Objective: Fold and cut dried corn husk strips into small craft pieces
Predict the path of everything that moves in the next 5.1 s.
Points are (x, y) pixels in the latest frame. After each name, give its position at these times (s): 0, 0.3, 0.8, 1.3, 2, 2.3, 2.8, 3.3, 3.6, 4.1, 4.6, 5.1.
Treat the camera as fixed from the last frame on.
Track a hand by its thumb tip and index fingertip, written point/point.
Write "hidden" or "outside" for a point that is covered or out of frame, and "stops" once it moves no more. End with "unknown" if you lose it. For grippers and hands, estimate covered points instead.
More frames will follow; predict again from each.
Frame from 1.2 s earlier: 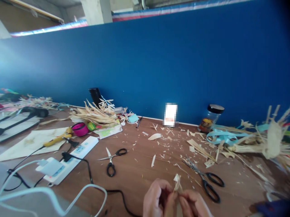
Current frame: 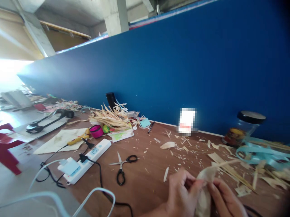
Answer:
long dried corn husk strip: (205, 190) (204, 191) (211, 187) (202, 207) (200, 208) (204, 214) (207, 212) (202, 208) (202, 208) (203, 211) (204, 215) (211, 213)
left hand: (199, 180)/(197, 186) (196, 176)/(192, 180) (203, 193)/(215, 191) (202, 180)/(195, 189) (197, 177)/(198, 182) (200, 182)/(201, 183) (206, 188)/(204, 195) (197, 178)/(197, 182) (195, 177)/(196, 181) (196, 176)/(194, 177) (197, 180)/(199, 185) (206, 190)/(204, 189)

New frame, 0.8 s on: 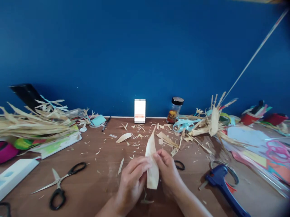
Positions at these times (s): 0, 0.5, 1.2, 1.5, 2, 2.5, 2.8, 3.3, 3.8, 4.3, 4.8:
long dried corn husk strip: (152, 162) (144, 182) (144, 183) (147, 186) (149, 183) (146, 181) (146, 182) (147, 183) (147, 186) (152, 181) (146, 180)
left hand: (146, 170)/(152, 164) (146, 159)/(142, 169) (143, 159)/(144, 162) (145, 161)/(147, 162) (150, 164)/(149, 170) (144, 159)/(145, 162) (142, 159)/(143, 162) (142, 158)/(143, 159) (144, 160)/(146, 164) (150, 166)/(150, 165) (146, 160)/(147, 165)
right hand: (156, 153)/(155, 158) (153, 157)/(151, 161) (152, 157)/(151, 166) (153, 156)/(152, 163) (158, 154)/(155, 159) (151, 157)/(150, 163) (152, 157)/(150, 164) (150, 159)/(149, 168) (148, 160)/(149, 167) (157, 154)/(155, 161) (149, 159)/(149, 160)

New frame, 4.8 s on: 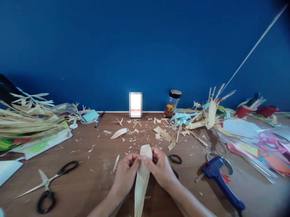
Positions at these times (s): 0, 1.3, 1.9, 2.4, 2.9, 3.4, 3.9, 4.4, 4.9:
long dried corn husk strip: (142, 177) (147, 178) (148, 177) stops
left hand: (143, 157)/(143, 161) (139, 158)/(142, 156) (142, 156)/(145, 156) (141, 156)/(144, 158) (146, 160)/(145, 162) (147, 162)/(145, 163) (143, 156)/(145, 156) (142, 157)/(144, 157) (142, 157)/(143, 158)

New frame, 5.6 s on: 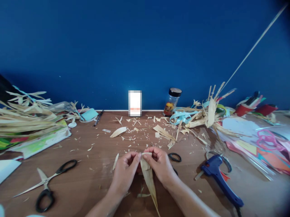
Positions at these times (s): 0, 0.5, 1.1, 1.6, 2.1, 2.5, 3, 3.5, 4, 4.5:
long dried corn husk strip: (148, 174) (147, 173) (148, 174) (149, 174) (147, 174) (149, 174) (148, 173) (148, 173) (145, 169) (148, 166)
left hand: (141, 155)/(143, 156) (141, 156)/(142, 156) (141, 155)/(143, 156) (142, 156)/(144, 155) (142, 156)/(144, 157) (147, 160)/(146, 157) (145, 158)/(143, 149) (148, 163)/(146, 149) (143, 156)/(137, 144) (143, 156)/(142, 145)

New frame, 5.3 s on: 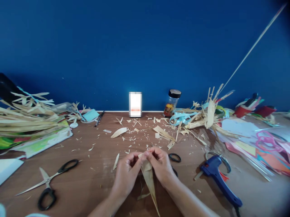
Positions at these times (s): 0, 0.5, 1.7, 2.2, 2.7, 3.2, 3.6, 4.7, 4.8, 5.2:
long dried corn husk strip: (148, 174) (145, 173) (138, 164) (137, 165) (138, 167) (140, 173) (143, 177) (143, 179) (145, 182) (144, 175)
black-handled scissors: (173, 159) (173, 159) (170, 163) (167, 187) (167, 186) (169, 187) (169, 187) hidden hidden (178, 180)
left hand: (144, 157)/(145, 158) (147, 160)/(147, 162) (143, 154)/(143, 154) (142, 153)/(142, 156) (143, 156)/(143, 160) (146, 158)/(147, 164) (149, 164)/(149, 173) (151, 168)/(147, 178) (153, 170)/(146, 180) (151, 165)/(149, 171)
right hand: (147, 153)/(146, 157) (149, 152)/(147, 155) (173, 172)/(168, 157) (179, 207)/(162, 190) (184, 201)/(161, 191) (187, 199)/(164, 193) (185, 196)/(164, 192) unknown

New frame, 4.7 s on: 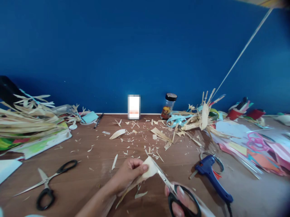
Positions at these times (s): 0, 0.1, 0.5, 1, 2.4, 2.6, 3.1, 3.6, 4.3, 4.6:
long dried corn husk strip: (140, 176) (142, 179) (141, 173) (142, 170) (133, 150) (132, 149) (128, 146) stops
black-handled scissors: hidden hidden (173, 177) (162, 157) (166, 141) (161, 145) (154, 151) (154, 151) (155, 157) (155, 158)
small cut corn husk piece: hidden hidden hidden hidden (156, 144) (151, 148) (145, 154) (142, 149) stops
left hand: (148, 167)/(144, 177) (149, 168)/(144, 178) (148, 164)/(146, 170) (149, 164)/(149, 165) (131, 149)/(126, 140) (130, 150)/(132, 141) (143, 156)/(142, 151) (138, 151)/(138, 148) (139, 154)/(140, 154) (139, 157)/(141, 155)

